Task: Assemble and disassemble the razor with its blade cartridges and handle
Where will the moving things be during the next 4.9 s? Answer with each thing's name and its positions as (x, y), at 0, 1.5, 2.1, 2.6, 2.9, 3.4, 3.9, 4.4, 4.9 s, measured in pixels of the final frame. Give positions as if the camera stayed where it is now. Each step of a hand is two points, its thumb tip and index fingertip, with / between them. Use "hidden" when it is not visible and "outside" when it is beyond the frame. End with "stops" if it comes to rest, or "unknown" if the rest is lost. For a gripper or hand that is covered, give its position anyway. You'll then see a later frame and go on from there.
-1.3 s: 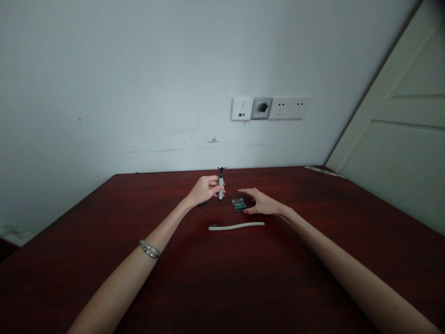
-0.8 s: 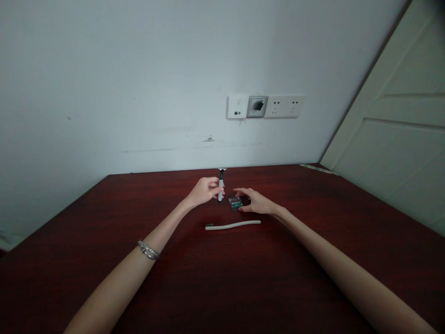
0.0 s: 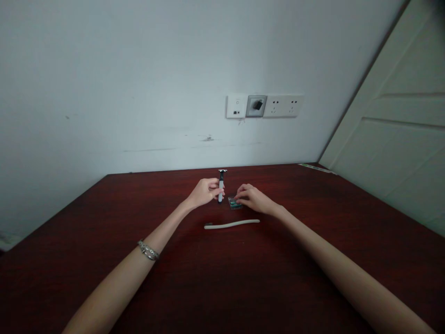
black and green blade cartridge: (234, 199) (234, 199) (234, 195) (235, 184) stops
right hand: (237, 202)/(234, 201) (237, 201)/(235, 204) (237, 194)/(236, 197) (236, 182)/(236, 184) (238, 182)/(236, 183) (239, 184)/(236, 182) (238, 186)/(235, 183) (239, 182)/(235, 179) (240, 180)/(240, 179)

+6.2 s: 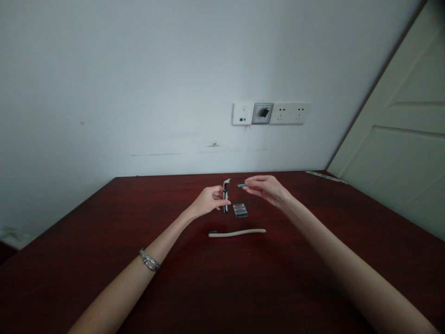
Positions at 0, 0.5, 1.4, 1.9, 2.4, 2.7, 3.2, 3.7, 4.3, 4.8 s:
grey and black razor handle: (226, 195) (226, 195) (233, 196) (235, 197) (240, 198) (242, 199) (244, 200) (244, 200) (242, 192) (233, 190)
black and green blade cartridge: (242, 186) (241, 180) (236, 179) (233, 180) (231, 182) (232, 182) (232, 181) (232, 181) (231, 187) (230, 187)
left hand: (231, 203)/(228, 198) (232, 203)/(230, 197) (240, 208)/(236, 199) (242, 208)/(239, 200) (245, 210)/(241, 205) (246, 216)/(243, 210) (227, 183)/(229, 181) (230, 179)/(230, 181) (230, 188)/(231, 188) (233, 189)/(231, 191)
right hand: (246, 183)/(246, 182) (245, 180)/(242, 178) (242, 174)/(240, 185) (239, 177)/(234, 189) (238, 177)/(237, 194) (239, 177)/(238, 194) (239, 176)/(237, 191) (239, 176)/(237, 190) (245, 167)/(240, 179) (240, 167)/(235, 177)

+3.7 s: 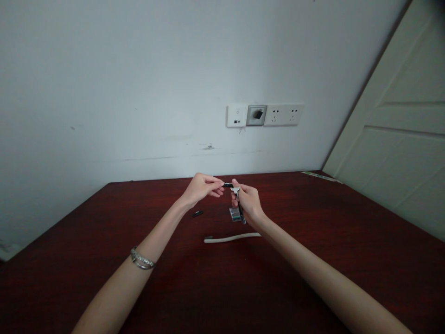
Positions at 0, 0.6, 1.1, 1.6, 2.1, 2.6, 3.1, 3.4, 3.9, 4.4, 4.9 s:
grey and black razor handle: (239, 204) (237, 196) (228, 194) (232, 195) (236, 196) (231, 201) stops
black and green blade cartridge: (227, 185) (227, 190) (225, 190) (223, 190) (219, 167) (225, 178) (226, 182) (227, 184) stops
left hand: (225, 183)/(225, 185) (226, 192)/(227, 192) (229, 192)/(226, 195) (224, 185)/(223, 188) (216, 170)/(217, 170) (221, 177)/(223, 176) (221, 182)/(225, 181) (223, 184)/(226, 183) stops
right hand: (234, 180)/(232, 193) (239, 171)/(235, 183) (235, 170)/(230, 181) unknown

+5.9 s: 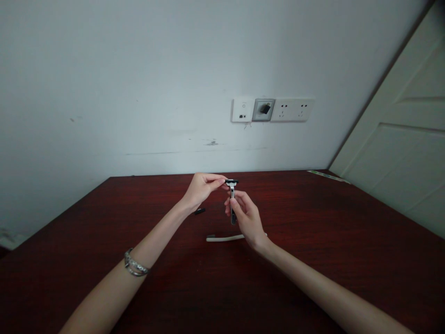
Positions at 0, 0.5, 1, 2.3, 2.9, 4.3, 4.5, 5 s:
black and green blade cartridge: (232, 181) (233, 181) (232, 181) (232, 182) (232, 181) (237, 174) (239, 173) (237, 178)
left hand: (227, 182)/(231, 181) (227, 182)/(231, 182) (228, 182)/(231, 182) (226, 183)/(230, 184) (226, 182)/(230, 180) (217, 173)/(219, 181) (221, 184)/(222, 188) (235, 207)/(236, 208)
right hand: (231, 199)/(229, 194) (232, 198)/(229, 194) (232, 198)/(229, 194) (232, 199)/(228, 194) (232, 198)/(228, 193) (239, 189)/(235, 185) (240, 188)/(234, 185) (235, 193)/(231, 188)

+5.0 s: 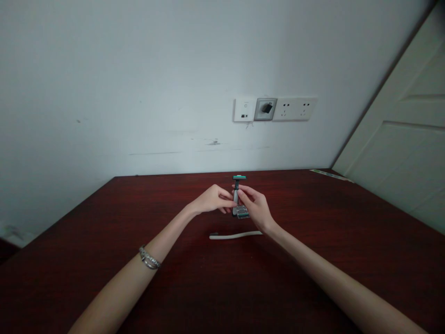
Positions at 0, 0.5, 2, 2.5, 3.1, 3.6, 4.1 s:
grey and black razor handle: (236, 196) (231, 200) (225, 216) stops
black and green blade cartridge: (239, 177) (232, 183) (221, 199) (218, 201) stops
left hand: (238, 206)/(238, 207) (232, 206)/(233, 208) (207, 204)/(203, 208) (201, 209)/(200, 210) (199, 213)/(198, 209) stops
right hand: (238, 191)/(233, 187) (233, 195)/(230, 192) (225, 210)/(226, 212) (223, 210)/(226, 214) (222, 206)/(226, 211) (233, 202)/(233, 206) (236, 198)/(236, 201)

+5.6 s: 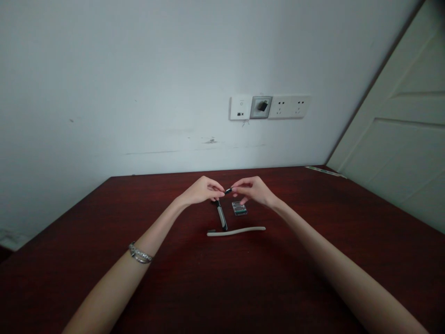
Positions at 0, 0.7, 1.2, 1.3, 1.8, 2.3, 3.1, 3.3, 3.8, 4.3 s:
black and green blade cartridge: (228, 190) (230, 191) (231, 194) (232, 195) (233, 196) (233, 196) (237, 200) (239, 204) stops
left hand: (224, 196)/(225, 194) (227, 195)/(228, 193) (228, 195)/(232, 194) (228, 195)/(232, 194) (229, 197)/(233, 196) stops
right hand: (233, 190)/(231, 190) (234, 194)/(233, 191) (236, 193)/(234, 193) (236, 194)/(234, 193) (237, 196)/(234, 196) (237, 196)/(235, 195) (242, 200)/(241, 200) (244, 204)/(242, 203) stops

